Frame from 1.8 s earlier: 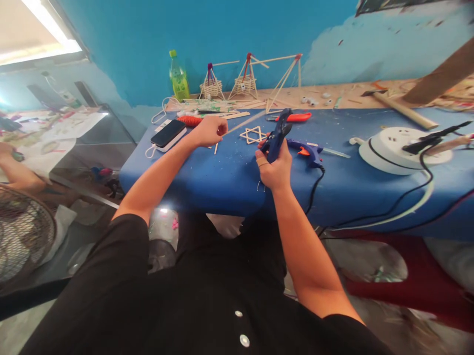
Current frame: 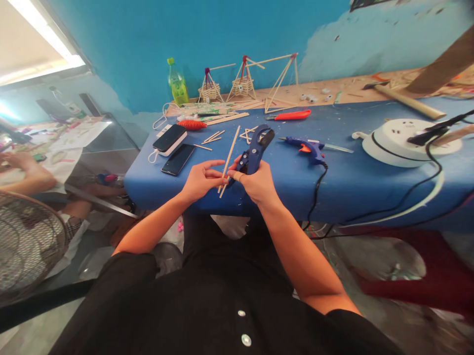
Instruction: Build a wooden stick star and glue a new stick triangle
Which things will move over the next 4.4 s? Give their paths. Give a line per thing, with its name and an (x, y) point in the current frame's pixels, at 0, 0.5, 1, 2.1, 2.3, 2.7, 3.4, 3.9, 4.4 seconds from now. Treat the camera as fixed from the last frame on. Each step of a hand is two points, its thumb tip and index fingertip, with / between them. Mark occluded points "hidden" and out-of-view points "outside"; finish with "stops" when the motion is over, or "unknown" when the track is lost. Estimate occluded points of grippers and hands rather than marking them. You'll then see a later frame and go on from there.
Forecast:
dark blue pipe cutter: (256, 150) (272, 154) (258, 163) (278, 136) (282, 130) (263, 137) (246, 143) (243, 144) (243, 145)
long wooden stick: (230, 156) (229, 179) (221, 195) (228, 129) (230, 130) (230, 133) (235, 131) stops
short wooden stick: (224, 188) (243, 175) (234, 184) (231, 153) (232, 153) (232, 155) stops
left hand: (231, 182)/(228, 166) (222, 200)/(222, 198) (237, 184)/(246, 184) (236, 158)/(235, 156) (234, 156)/(235, 157) (234, 158)/(234, 160) (236, 160)/(233, 160) stops
right hand: (224, 170)/(235, 162) (247, 157)/(253, 155) (234, 165)/(239, 166) (250, 153)/(256, 149) (261, 145)/(264, 144) (265, 153)/(265, 143) (258, 145)/(243, 139) (252, 145)/(238, 138) (249, 147)/(241, 141)

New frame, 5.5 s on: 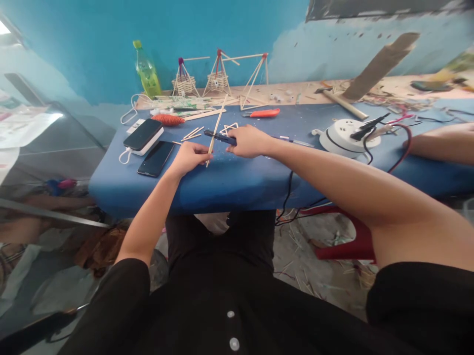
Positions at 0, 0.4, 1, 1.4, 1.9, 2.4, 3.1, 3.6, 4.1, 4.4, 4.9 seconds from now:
dark blue pipe cutter: (224, 139) (228, 141) (223, 154) (222, 155) (220, 154) (221, 155) (227, 131) (221, 143) (220, 154) (222, 148) (239, 122)
long wooden stick: (217, 128) (220, 127) (215, 142) (215, 144) (213, 146) (214, 145) (209, 122) (208, 134) (212, 142) (213, 134) (227, 109)
left hand: (213, 157)/(214, 154) (212, 148)/(209, 156) (205, 159)/(205, 170) (205, 161)/(205, 167) (205, 162)/(204, 169) (204, 162)/(204, 169) (213, 146)/(212, 153) (204, 151)/(193, 146) (202, 153)/(205, 156) (204, 144)/(207, 150) (225, 165)/(225, 171)
right hand: (227, 150)/(231, 146) (219, 151)/(231, 154) (221, 167)/(235, 167) (226, 165)/(235, 168) (226, 166)/(236, 166) (226, 166)/(236, 166) (220, 152)/(223, 146) (216, 158)/(222, 157) (218, 167)/(229, 170) (217, 163)/(226, 162) (219, 136)/(230, 140)

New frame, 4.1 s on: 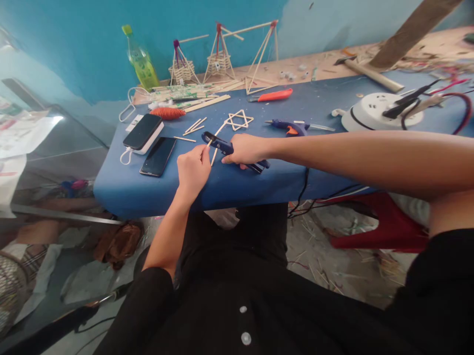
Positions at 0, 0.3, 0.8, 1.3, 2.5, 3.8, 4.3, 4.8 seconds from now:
dark blue pipe cutter: (225, 148) (227, 141) (245, 110) (253, 101) (222, 139) (227, 149) (219, 90) (201, 91)
long wooden stick: (216, 134) (217, 126) (231, 95) (246, 75) (211, 130) hidden (203, 101) (196, 100)
short wooden stick: hidden hidden hidden hidden hidden (209, 153) (203, 150) (193, 150)
left hand: (205, 148)/(209, 151) (207, 138)/(211, 144) (232, 161)/(233, 167) (251, 166)/(239, 175) (201, 156)/(202, 148) (210, 161)/(214, 171) (206, 157)/(209, 163) (200, 148)/(202, 158)
right hand: (224, 162)/(236, 164) (222, 157)/(232, 157) (223, 128)/(236, 131) (226, 108)/(236, 122) (220, 155)/(233, 150) (230, 165)/(242, 156) (221, 104)/(231, 104) (210, 111)/(210, 106)

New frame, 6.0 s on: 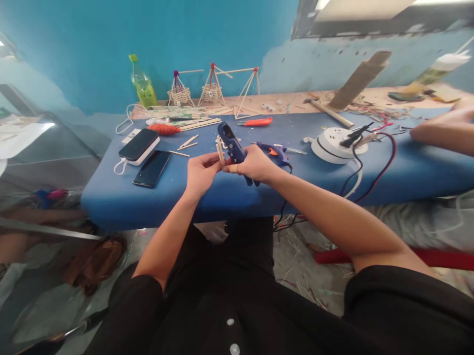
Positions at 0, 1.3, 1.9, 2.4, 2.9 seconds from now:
dark blue pipe cutter: (234, 149) (260, 138) (240, 160) stops
short wooden stick: (219, 153) (225, 161) stops
left hand: (228, 159)/(225, 154) (226, 165)/(229, 172) stops
right hand: (223, 168)/(230, 166) (256, 153)/(259, 154) (245, 172)/(249, 162) (245, 175)/(249, 162) (240, 176)/(252, 162)

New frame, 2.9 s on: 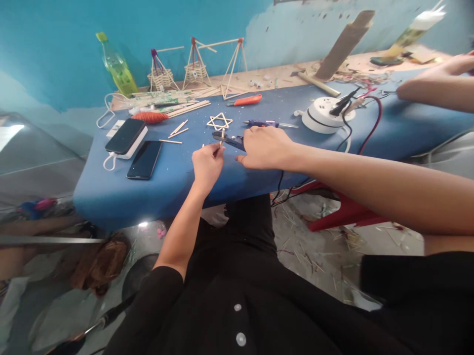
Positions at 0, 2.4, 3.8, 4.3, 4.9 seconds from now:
dark blue pipe cutter: (236, 142) hidden (236, 131) stops
long wooden stick: (221, 138) (169, 115) (186, 134) hidden hidden
short wooden stick: (220, 145) (176, 126) (198, 154) stops
left hand: (221, 148)/(225, 153) (175, 118)/(176, 118) (186, 137)/(188, 135) (182, 115)/(184, 112) (187, 109)/(189, 109)

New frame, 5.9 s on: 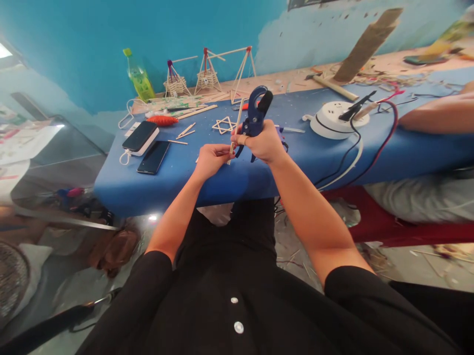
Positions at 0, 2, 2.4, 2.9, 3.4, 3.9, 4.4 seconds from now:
dark blue pipe cutter: (254, 118) (235, 125) (214, 112) (206, 136) (221, 124) (235, 126) (235, 123)
long wooden stick: (237, 125) hidden (201, 140) (197, 143) (197, 135) (216, 132) (220, 136)
pair of short wooden sticks: hidden (223, 140) (182, 162) (181, 173) (207, 147) (222, 147) (222, 150)
left hand: (236, 155)/(237, 147) (221, 148)/(226, 152) (188, 163)/(188, 157) (186, 173)/(185, 169) (212, 151)/(211, 144) (224, 152)/(225, 141) (223, 156)/(228, 154)
right hand: (228, 138)/(236, 134) (234, 108)/(242, 117) (219, 130)/(226, 127) (213, 137)/(210, 137) (213, 150)/(217, 142) (224, 151)/(226, 143) (223, 147)/(225, 141)

